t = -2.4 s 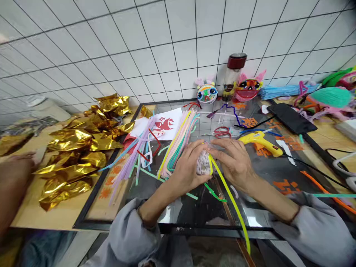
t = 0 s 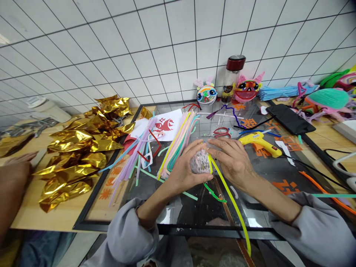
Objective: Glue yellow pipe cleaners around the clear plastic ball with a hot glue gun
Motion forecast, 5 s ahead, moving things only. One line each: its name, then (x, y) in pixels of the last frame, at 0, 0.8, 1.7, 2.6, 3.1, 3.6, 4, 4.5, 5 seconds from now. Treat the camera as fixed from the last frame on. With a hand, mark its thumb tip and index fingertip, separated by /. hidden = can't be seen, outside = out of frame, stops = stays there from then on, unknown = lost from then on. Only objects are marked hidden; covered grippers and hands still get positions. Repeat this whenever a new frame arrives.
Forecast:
clear plastic ball: (203, 162) (202, 161) (203, 162) (202, 159) (201, 157) stops
yellow pipe cleaner: (230, 195) (230, 193) (229, 194) (229, 194) (249, 188) (251, 192) (252, 194) (249, 193) (248, 190)
left hand: (213, 179)/(207, 146) (214, 178)/(206, 143) (212, 176)/(207, 149) (211, 172)/(205, 147) (211, 171)/(204, 145) (212, 170)/(204, 143) (213, 169)/(203, 143) (212, 169)/(202, 143) (214, 173)/(197, 138)
right hand: (218, 156)/(205, 151) (218, 156)/(204, 150) (218, 157)/(206, 151) (217, 167)/(211, 160) (219, 163)/(211, 160) (216, 164)/(210, 163) stops

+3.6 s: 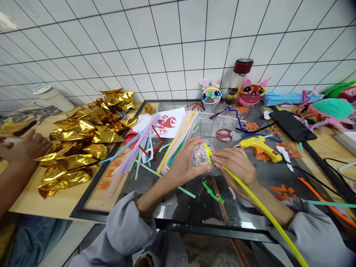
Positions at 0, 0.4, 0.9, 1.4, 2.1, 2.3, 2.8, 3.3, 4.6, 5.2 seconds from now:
yellow pipe cleaner: (250, 193) (251, 195) (248, 194) (247, 191) (245, 188) (246, 190) (246, 190) (247, 190) (252, 191) (255, 152)
left hand: (212, 169)/(206, 142) (213, 169)/(205, 143) (212, 168)/(205, 142) (214, 172)/(200, 137) (212, 172)/(202, 140) (213, 173)/(206, 144) (213, 172)/(205, 144) (213, 172)/(206, 144) (210, 173)/(207, 145) (207, 161)/(195, 141)
right hand: (217, 163)/(211, 161) (216, 165)/(210, 161) (215, 163)/(210, 160) (216, 164)/(209, 160) (216, 164)/(211, 161) (216, 163)/(211, 161) (215, 163)/(211, 160) (216, 164)/(211, 161) (217, 163)/(211, 157) (243, 142)/(255, 141)

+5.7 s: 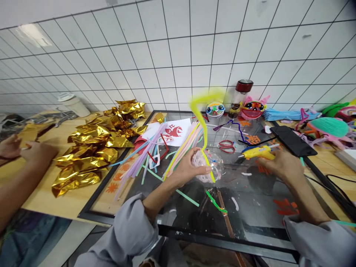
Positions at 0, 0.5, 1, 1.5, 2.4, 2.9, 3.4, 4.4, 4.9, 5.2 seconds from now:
clear plastic ball: (207, 165) (211, 171) (215, 175) stops
yellow pipe cleaner: (201, 120) (188, 109) (253, 141) (223, 108) (205, 112) (193, 117) (205, 192) (242, 184) (245, 184) (244, 185)
yellow hot glue gun: (263, 152) (254, 147) (244, 151) (248, 149) stops
left hand: (212, 170)/(203, 151) (215, 176)/(207, 155) (219, 183)/(211, 159) (220, 188)/(213, 160) (219, 187)/(212, 159) (220, 189)/(213, 159) (219, 188)/(214, 160) (218, 185)/(211, 157) stops
right hand: (255, 155)/(268, 160) (248, 157)/(256, 148) (239, 159)/(248, 155) (242, 158)/(252, 154) stops

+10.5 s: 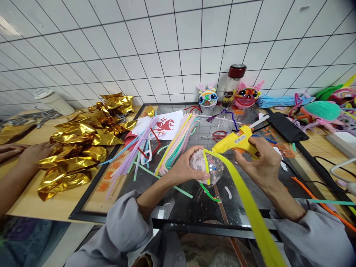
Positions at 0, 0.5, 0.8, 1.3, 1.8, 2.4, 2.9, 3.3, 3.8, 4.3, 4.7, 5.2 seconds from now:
yellow pipe cleaner: (235, 175) (236, 176) (212, 178) (216, 178) (225, 176) (227, 178) (226, 176) (224, 175) (226, 176) (245, 175) (257, 155) (255, 165)
yellow hot glue gun: (239, 139) (239, 138) (238, 139) (239, 139) (239, 139) (239, 140) (238, 140) (248, 135) (239, 147) stops
right hand: (236, 150)/(242, 143) (235, 148)/(242, 141) (233, 148)/(241, 142) (235, 149)/(241, 141) (235, 148)/(241, 142) (235, 149)/(241, 142) (236, 151)/(240, 144) (242, 143)/(249, 141) (235, 149)/(245, 153) (217, 160)/(217, 138) (221, 157)/(213, 158) (219, 164)/(211, 164)

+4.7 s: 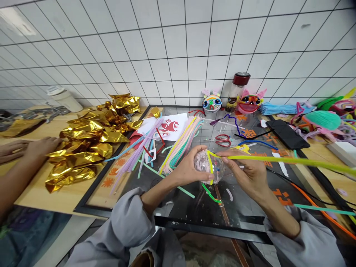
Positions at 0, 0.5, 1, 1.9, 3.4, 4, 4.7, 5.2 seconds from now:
yellow pipe cleaner: (259, 158) (257, 168) (258, 171) (260, 176) (262, 179) (263, 179) (263, 179) (228, 179)
left hand: (214, 179)/(206, 148) (214, 179)/(208, 150) (214, 179)/(206, 149) (211, 177)/(210, 155) (217, 186)/(212, 155) (217, 186)/(213, 155) (217, 185)/(214, 157) (212, 173)/(205, 149)
right hand: (224, 159)/(217, 159) (222, 165)/(214, 165) (220, 168)/(213, 168) (217, 171)/(212, 170) (218, 170)/(210, 168) (218, 169)/(210, 168) (219, 169)/(212, 167) (223, 158)/(221, 150)

